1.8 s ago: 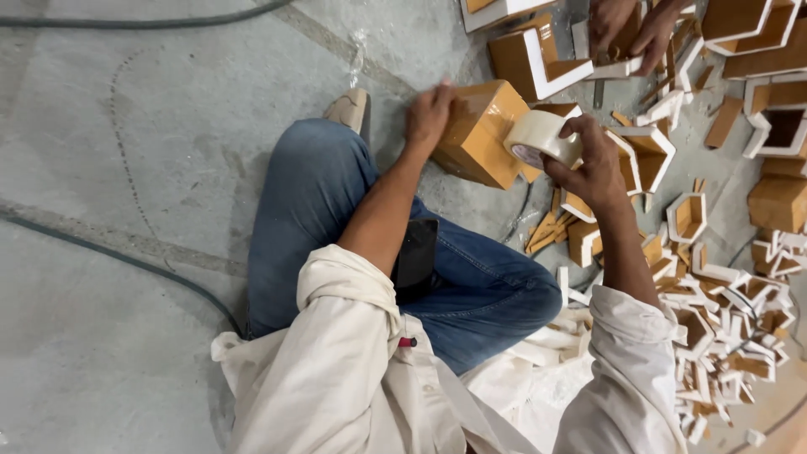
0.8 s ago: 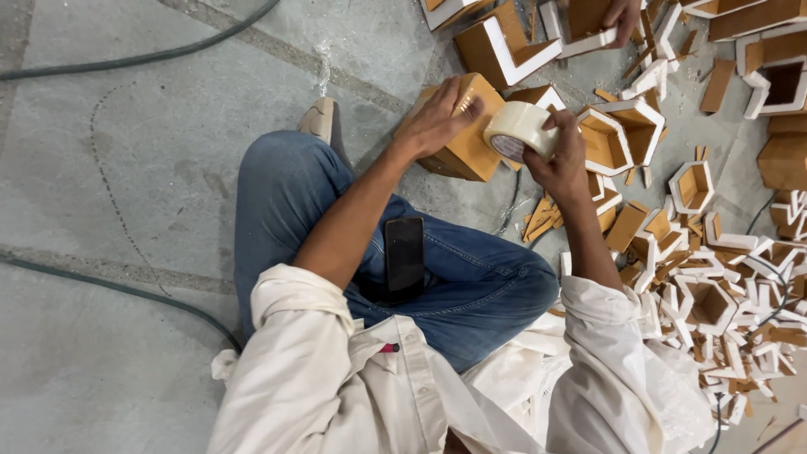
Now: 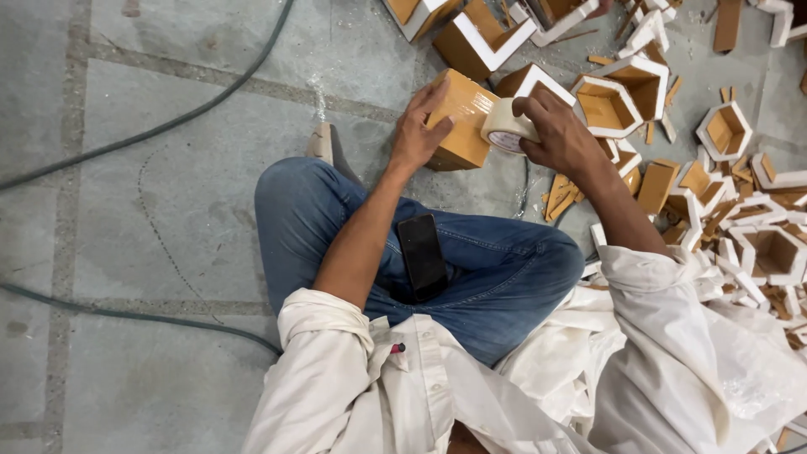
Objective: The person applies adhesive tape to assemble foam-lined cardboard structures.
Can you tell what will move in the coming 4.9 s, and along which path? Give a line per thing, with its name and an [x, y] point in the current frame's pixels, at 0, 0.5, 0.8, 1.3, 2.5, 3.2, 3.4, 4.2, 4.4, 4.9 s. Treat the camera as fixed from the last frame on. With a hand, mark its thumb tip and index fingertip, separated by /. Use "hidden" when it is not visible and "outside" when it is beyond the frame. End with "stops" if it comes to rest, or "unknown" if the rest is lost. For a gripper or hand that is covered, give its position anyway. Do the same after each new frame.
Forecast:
foam-lined cardboard corner box: [456, 120] [463, 124] [462, 125] [459, 127] [436, 116] [428, 107] [436, 105] [448, 129] [447, 131] [435, 134]
roll of clear adhesive tape: [509, 126] [509, 149] [501, 149] [501, 161] [511, 171] [508, 182] [511, 187] [478, 179] [470, 178] [479, 164]
left hand: [452, 120]/[444, 79] [443, 123]/[444, 80] [438, 123]/[446, 83] [504, 148]/[512, 128] [477, 122]/[473, 124] [466, 117]/[467, 105] [485, 120]/[513, 82] [413, 169]/[431, 107] [407, 163]/[433, 107] [406, 164]/[425, 100]
right hand: [523, 142]/[518, 109] [519, 158]/[518, 136] [507, 159]/[503, 136] [496, 165]/[501, 133] [488, 167]/[483, 163] [516, 165]/[509, 162] [520, 165]/[512, 163] [456, 192]/[485, 165] [450, 186]/[475, 162] [458, 169]/[484, 148]

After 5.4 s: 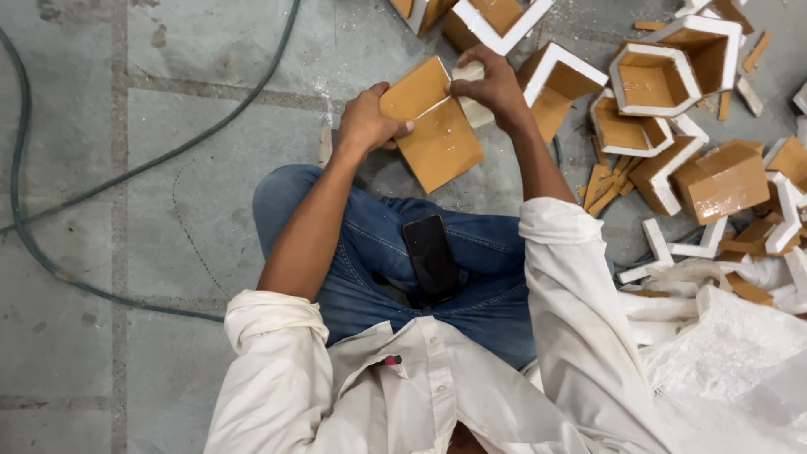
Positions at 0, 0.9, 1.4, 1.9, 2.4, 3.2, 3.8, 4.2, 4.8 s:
foam-lined cardboard corner box: [430, 124] [423, 128] [418, 125] [410, 128] [410, 130] [411, 130] [394, 133] stops
roll of clear adhesive tape: [473, 95] [475, 173] [473, 161] [473, 180] [477, 173] [471, 180] [433, 127] [432, 121] [431, 114]
left hand: [408, 127]/[386, 84] [399, 132]/[387, 73] [438, 178]/[381, 94] [444, 185]/[392, 103] [449, 188]/[397, 104] [453, 177]/[393, 104] [449, 177]/[395, 97] [447, 174]/[392, 100] [446, 170]/[391, 100]
right hand: [448, 89]/[460, 67] [454, 168]/[483, 157] [451, 156]/[476, 147] [475, 159]/[472, 158] [473, 167]/[469, 151] [460, 155]/[459, 147] [356, 71]/[364, 67] [386, 104]/[388, 99] [349, 103]/[355, 101]

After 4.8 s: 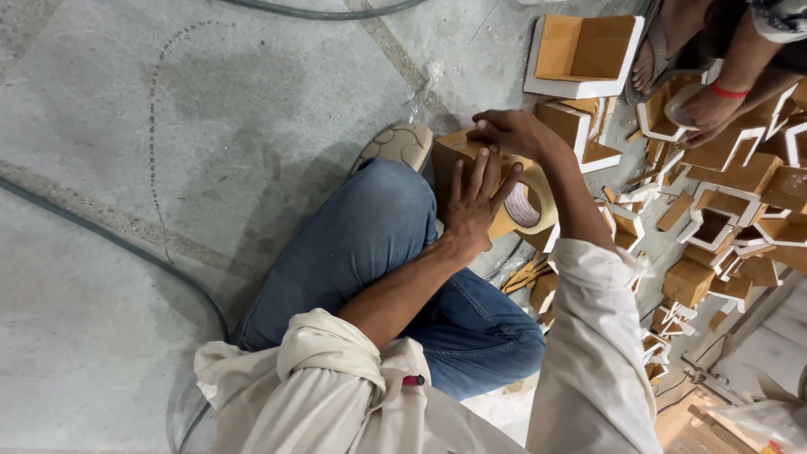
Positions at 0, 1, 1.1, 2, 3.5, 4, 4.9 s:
foam-lined cardboard corner box: [482, 180] [515, 170] [516, 170] [526, 179] [518, 154] [515, 141] [504, 133]
roll of clear adhesive tape: [527, 202] [568, 196] [561, 209] [508, 235] [496, 229] [491, 220] [460, 223]
left hand: [487, 239]/[516, 164] [515, 236]/[541, 148] [514, 234]/[540, 146] [509, 231]/[547, 143] [529, 213]/[549, 196] [514, 205]/[522, 213] [496, 207]/[502, 206]
right hand: [479, 121]/[477, 116] [561, 212]/[612, 186] [560, 219]/[615, 194] [502, 232]/[557, 202] [486, 225]/[545, 192] [496, 220]/[522, 191] [473, 200]/[465, 199]

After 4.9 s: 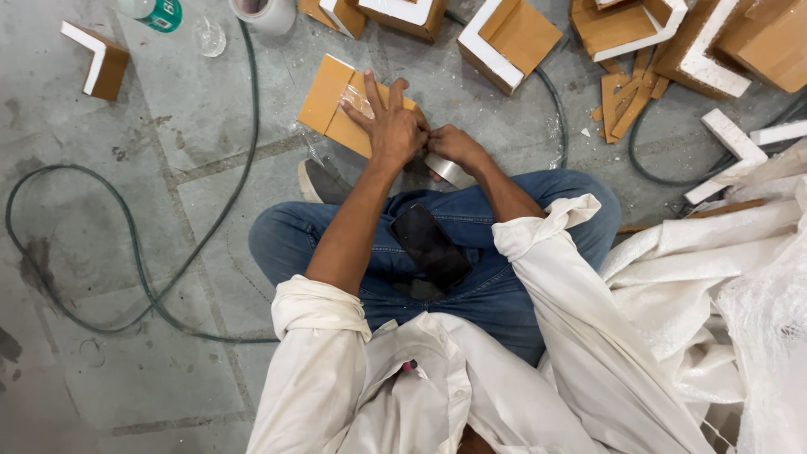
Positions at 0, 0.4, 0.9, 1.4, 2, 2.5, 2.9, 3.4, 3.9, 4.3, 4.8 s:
foam-lined cardboard corner box: [353, 111] [335, 100] [346, 99] [361, 106] [384, 123] [357, 106] [351, 114] [345, 136] [345, 136] [365, 128] [369, 134]
roll of clear adhesive tape: [449, 168] [467, 133] [460, 145] [466, 147] [431, 110] [494, 78] [417, 165] [394, 199] [389, 189] [394, 194] [402, 193]
left hand: [421, 140]/[423, 133] [403, 102]/[407, 95] [358, 98]/[326, 53] [358, 60]/[349, 69] [330, 89]/[343, 97] [305, 61]/[310, 82] [311, 87]/[307, 77] [370, 184]/[373, 169] [279, 99]/[289, 102] [334, 127]/[337, 123] [335, 137]/[331, 122]
right hand: [429, 147]/[424, 155] [443, 132]/[437, 124] [459, 117]/[448, 119] [465, 117]/[456, 116] [424, 100]/[425, 85] [499, 44]/[494, 38] [412, 137]/[404, 129] [386, 197]/[388, 129] [392, 203]/[388, 194] [395, 205]/[390, 198] [399, 196]/[395, 193]

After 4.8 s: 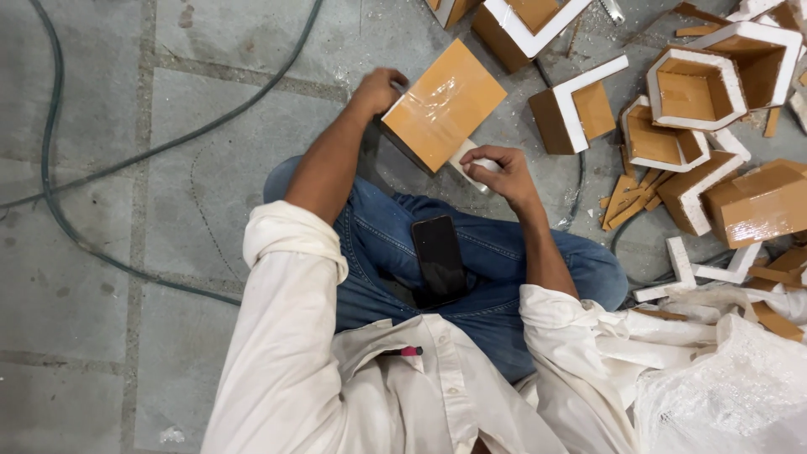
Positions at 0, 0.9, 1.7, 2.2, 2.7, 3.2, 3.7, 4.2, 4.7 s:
foam-lined cardboard corner box: [444, 107] [457, 101] [455, 94] [450, 80] [451, 81] [458, 83] [455, 81] [465, 78] [473, 99]
roll of clear adhesive tape: [473, 166] [480, 164] [442, 99] [429, 93] [467, 137] [463, 143] [460, 140] [465, 131] [464, 123]
left hand: [406, 98]/[405, 84] [436, 48]/[418, 83] [405, 71]/[399, 53] [443, 137]/[370, 71] [441, 139]/[379, 65] [445, 150]/[414, 66] [446, 146]/[441, 82] [446, 139]/[436, 76] [434, 123]/[431, 88]
right hand: [469, 168]/[466, 164] [471, 164]/[468, 158] [454, 55]/[450, 61] [420, 123]/[427, 79] [464, 152]/[476, 121] [466, 155]/[474, 121] [467, 152]/[455, 100] [459, 148]/[481, 94] [459, 147]/[472, 101]

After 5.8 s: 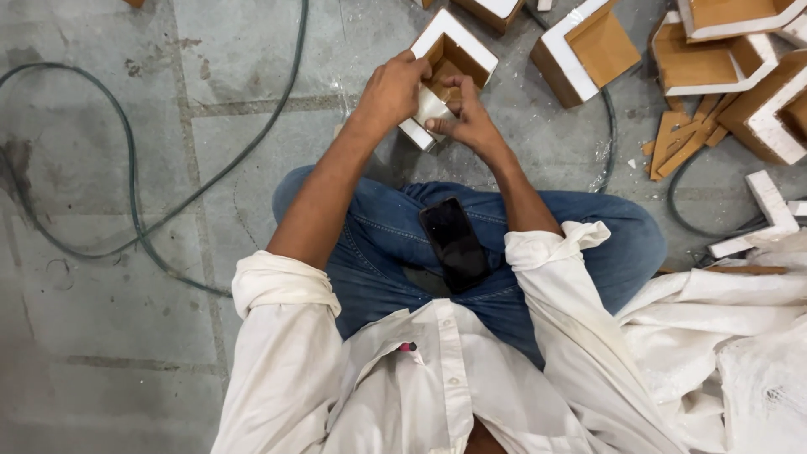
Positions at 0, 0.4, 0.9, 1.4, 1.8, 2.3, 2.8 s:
foam-lined cardboard corner box: [438, 78] [427, 79] [426, 79] [423, 81] [409, 82] stops
roll of clear adhesive tape: [434, 113] [447, 150] [447, 154] [438, 153] [444, 162] [448, 158] [452, 154]
left hand: [412, 86]/[423, 75] [416, 97]/[426, 80] [426, 119]/[435, 106] [419, 104]/[420, 106] [412, 103]/[410, 98] [408, 90]/[422, 67] [375, 66]/[373, 39]
right hand: [425, 125]/[445, 83] [428, 126]/[450, 107] [428, 127]/[421, 132] [425, 131]/[420, 138] [433, 147]/[427, 146] [443, 138]/[434, 140] [455, 131]/[443, 133]

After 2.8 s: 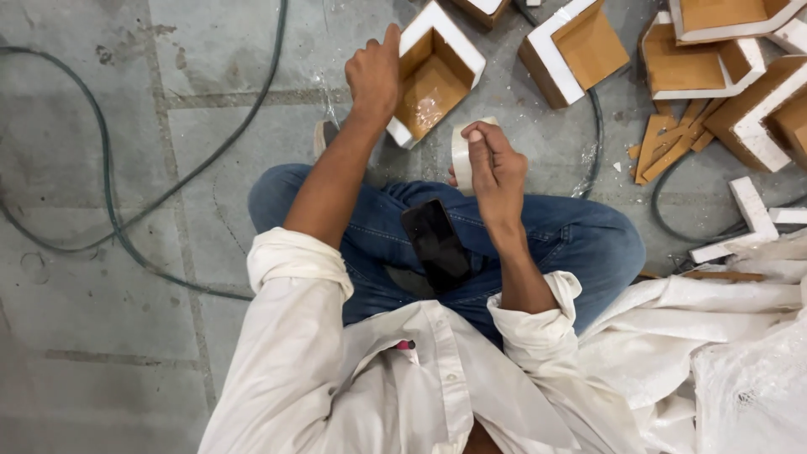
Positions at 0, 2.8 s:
foam-lined cardboard corner box: [422, 76] [358, 131]
left hand: [391, 59]/[389, 32] [406, 148]/[388, 118]
right hand: [474, 132]/[461, 133] [423, 147]/[420, 127]

